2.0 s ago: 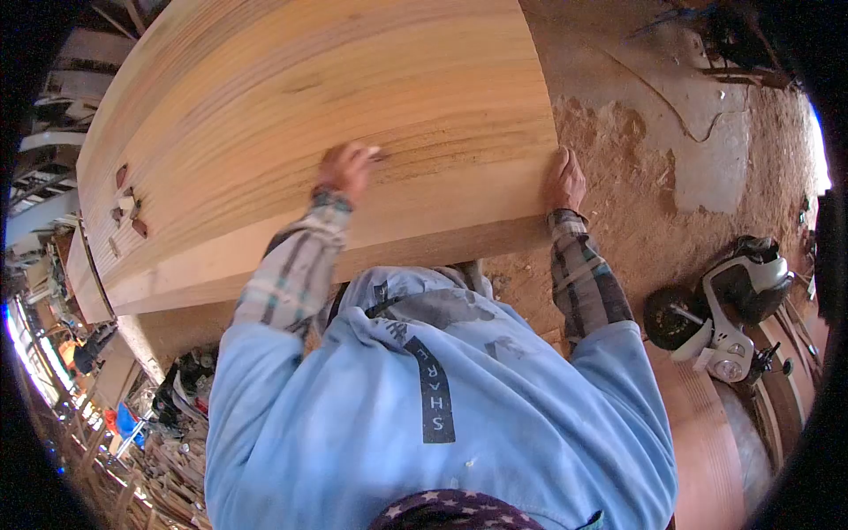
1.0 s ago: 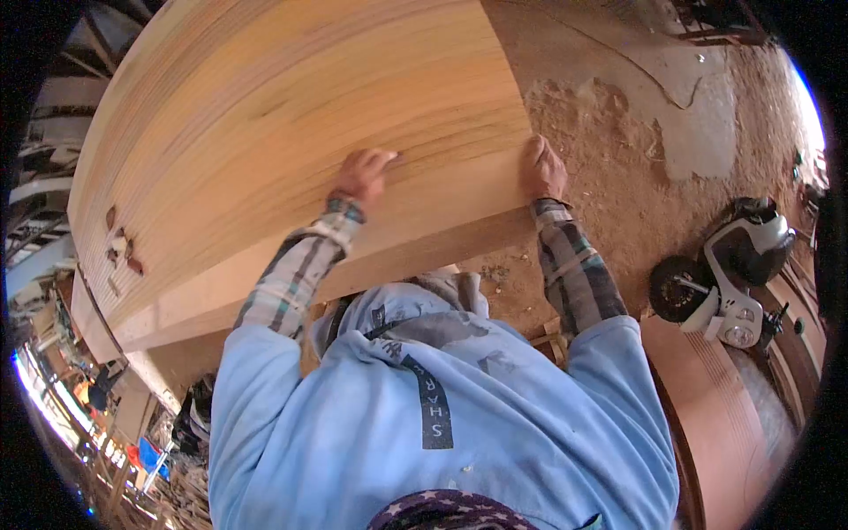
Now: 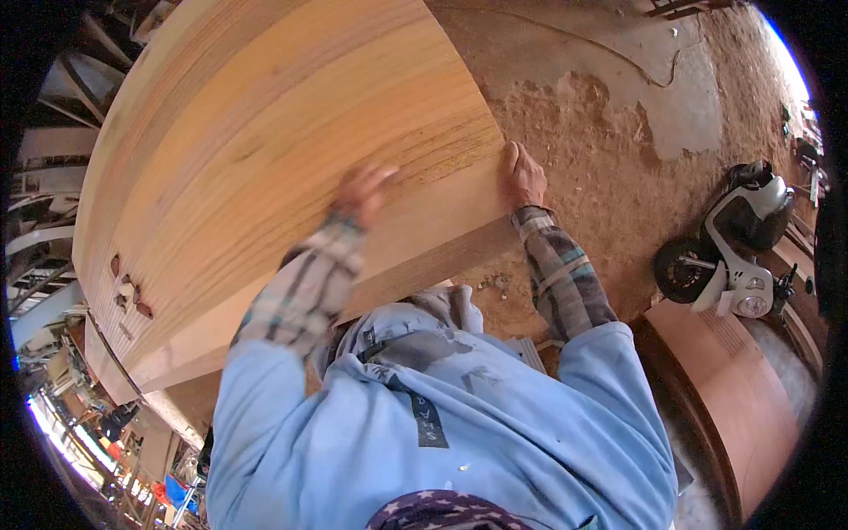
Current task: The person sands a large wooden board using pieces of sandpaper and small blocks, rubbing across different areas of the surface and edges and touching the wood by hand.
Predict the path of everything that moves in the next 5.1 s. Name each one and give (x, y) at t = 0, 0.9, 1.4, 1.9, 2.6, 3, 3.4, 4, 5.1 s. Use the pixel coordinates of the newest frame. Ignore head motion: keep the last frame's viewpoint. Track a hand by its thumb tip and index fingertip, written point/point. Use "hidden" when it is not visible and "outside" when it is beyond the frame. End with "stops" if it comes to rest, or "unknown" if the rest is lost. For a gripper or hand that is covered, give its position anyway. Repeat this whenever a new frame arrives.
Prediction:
folded reddish-brown sandpaper: (386, 179) (306, 224) (269, 247) (339, 187) (326, 194) (411, 149) (331, 195) (381, 167) (404, 151)
left hand: (378, 188)/(400, 170) (314, 231)/(316, 219) (276, 247)/(279, 235) (337, 196)/(347, 182) (326, 199)/(333, 187) (407, 153)/(420, 142) (341, 193)/(349, 180) (385, 170)/(391, 161) (398, 172)/(402, 155)

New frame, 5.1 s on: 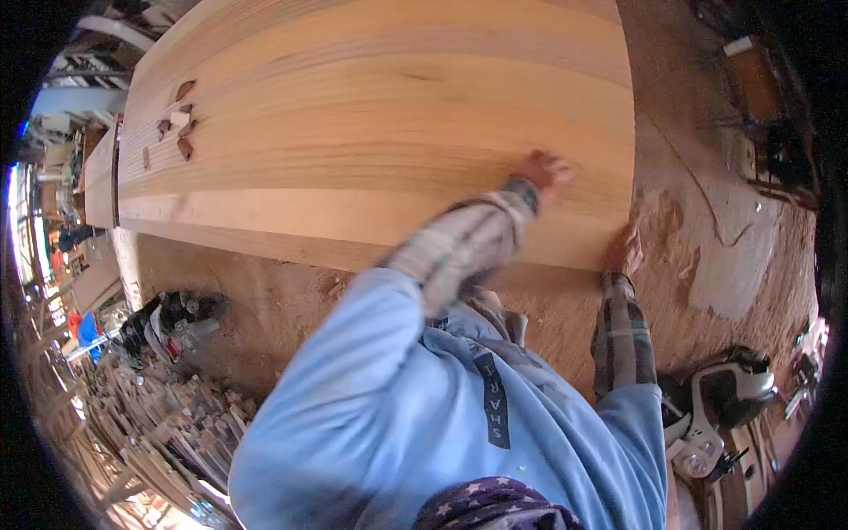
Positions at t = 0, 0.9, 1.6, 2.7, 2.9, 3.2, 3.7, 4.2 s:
folded reddish-brown sandpaper: (562, 174) (406, 157) (286, 160) (321, 165) (276, 171) (258, 172) (246, 173) (375, 165)
left hand: (546, 186)/(558, 175) (397, 163)/(413, 152) (287, 166)/(295, 156) (313, 176)/(325, 166) (276, 177)/(281, 166) (258, 181)/(262, 169) (253, 182)/(260, 170) (364, 178)/(375, 170)
right hand: (628, 225)/(631, 224) (632, 247)/(650, 240) (413, 184)/(436, 171) stops

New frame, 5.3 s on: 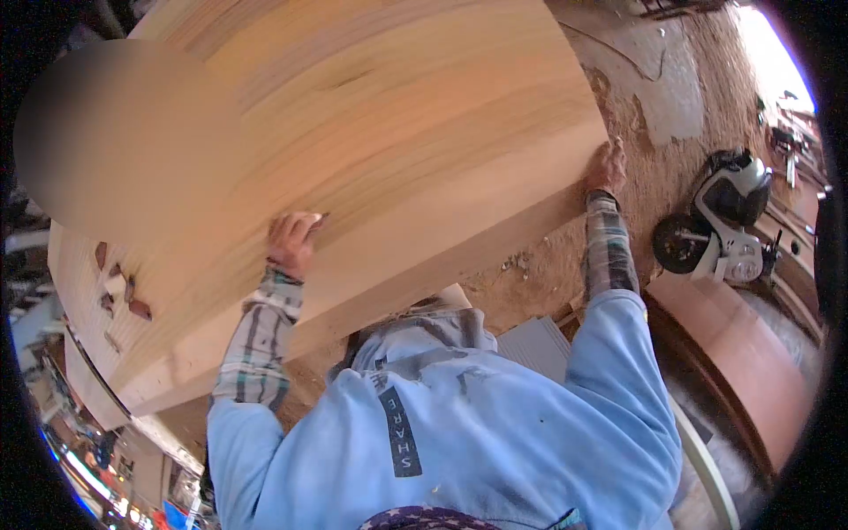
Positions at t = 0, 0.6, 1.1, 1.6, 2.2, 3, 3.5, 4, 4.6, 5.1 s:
folded reddish-brown sandpaper: (315, 223) (595, 93) (532, 119) (490, 147) (471, 161) (436, 176) (283, 262) (391, 187) (313, 233) (193, 312)
left hand: (319, 226)/(317, 219) (583, 97)/(588, 94) (533, 120)/(540, 114) (503, 150)/(509, 140) (482, 158)/(486, 146) (443, 186)/(445, 175) (301, 261)/(297, 247) (395, 203)/(400, 186) (319, 256)/(320, 237) (201, 322)/(194, 310)
right hand: (604, 147)/(617, 140) (605, 146)/(616, 143) (608, 146)/(614, 142) (607, 147)/(613, 142) (607, 147)/(613, 143) (607, 145)/(611, 142) (602, 145)/(609, 141) (573, 161)/(590, 152) (495, 185)/(508, 172) (473, 197)/(502, 182)

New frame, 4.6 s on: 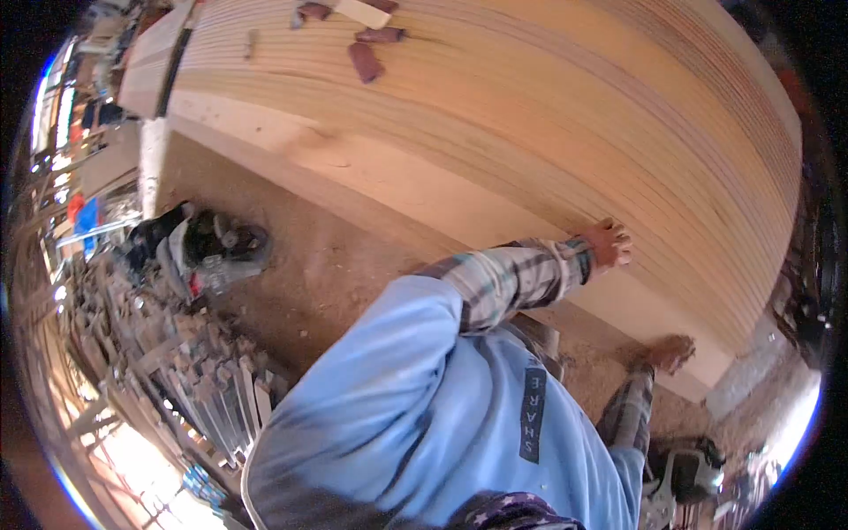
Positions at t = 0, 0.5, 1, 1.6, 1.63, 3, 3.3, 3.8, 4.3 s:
folded reddish-brown sandpaper: (620, 248) (468, 152) (425, 133) (514, 175) (479, 156) (631, 288) (679, 314) (713, 290) (631, 209)
left hand: (603, 262)/(619, 255) (462, 168)/(474, 153) (429, 145)/(439, 137) (509, 188)/(532, 182) (478, 175)/(499, 165) (627, 288)/(628, 279) (649, 317)/(647, 314) (532, 221)/(524, 201) (517, 224)/(502, 198)
right hand: (679, 336)/(690, 339) (682, 337)/(693, 344) (681, 338)/(692, 344) (682, 337)/(692, 344) (681, 336)/(692, 343) (650, 308)/(649, 285) (687, 321)/(685, 309) (708, 298)/(710, 288) (641, 232)/(633, 215)

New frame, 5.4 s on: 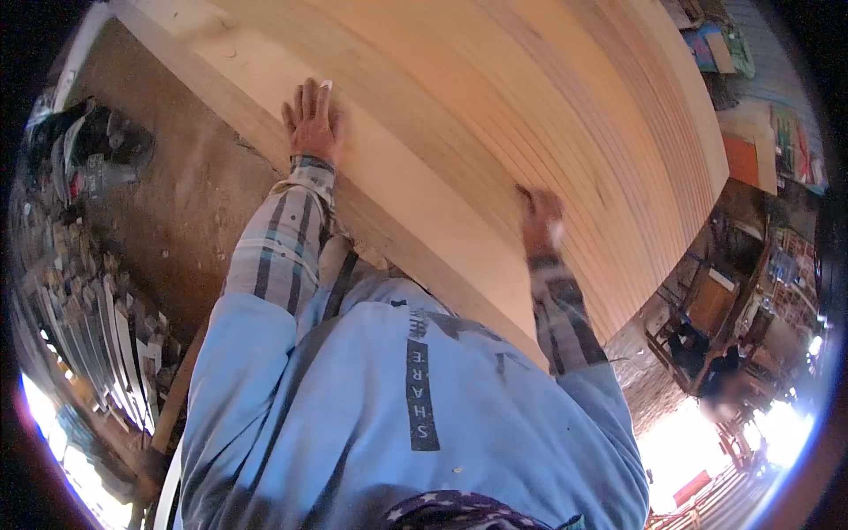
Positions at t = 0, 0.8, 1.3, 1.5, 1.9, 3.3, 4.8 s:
folded reddish-brown sandpaper: (527, 196) (444, 104) (509, 168) (394, 60) (478, 139) (478, 128) (599, 290)
left hand: (341, 110)/(326, 83) (341, 110)/(327, 83) (341, 110)/(327, 84) (341, 111)/(326, 85) (340, 109)/(325, 84) (359, 116)/(344, 87) (378, 128)/(361, 102)
right hand: (524, 196)/(524, 190) (443, 110)/(443, 102) (500, 160)/(503, 153) (390, 63)/(395, 58) (471, 138)/(471, 129) (469, 133)/(470, 121) (591, 287)/(590, 280)

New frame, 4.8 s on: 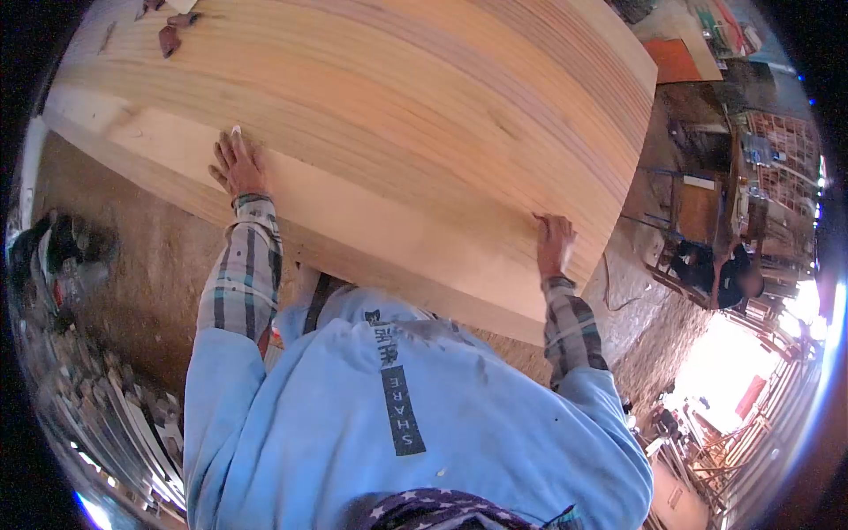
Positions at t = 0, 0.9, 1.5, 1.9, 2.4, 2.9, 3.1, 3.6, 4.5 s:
folded reddish-brown sandpaper: (543, 220) (450, 159) (454, 159) (366, 114) (284, 81) (473, 159) (376, 109) (503, 176) (367, 103)
right hand: (532, 220)/(529, 213) (452, 168)/(449, 160) (449, 158)/(448, 153) (360, 118)/(362, 111) (285, 88)/(291, 82) (458, 156)/(459, 153) (374, 112)/(375, 105) (488, 171)/(491, 167) (364, 103)/(363, 100)

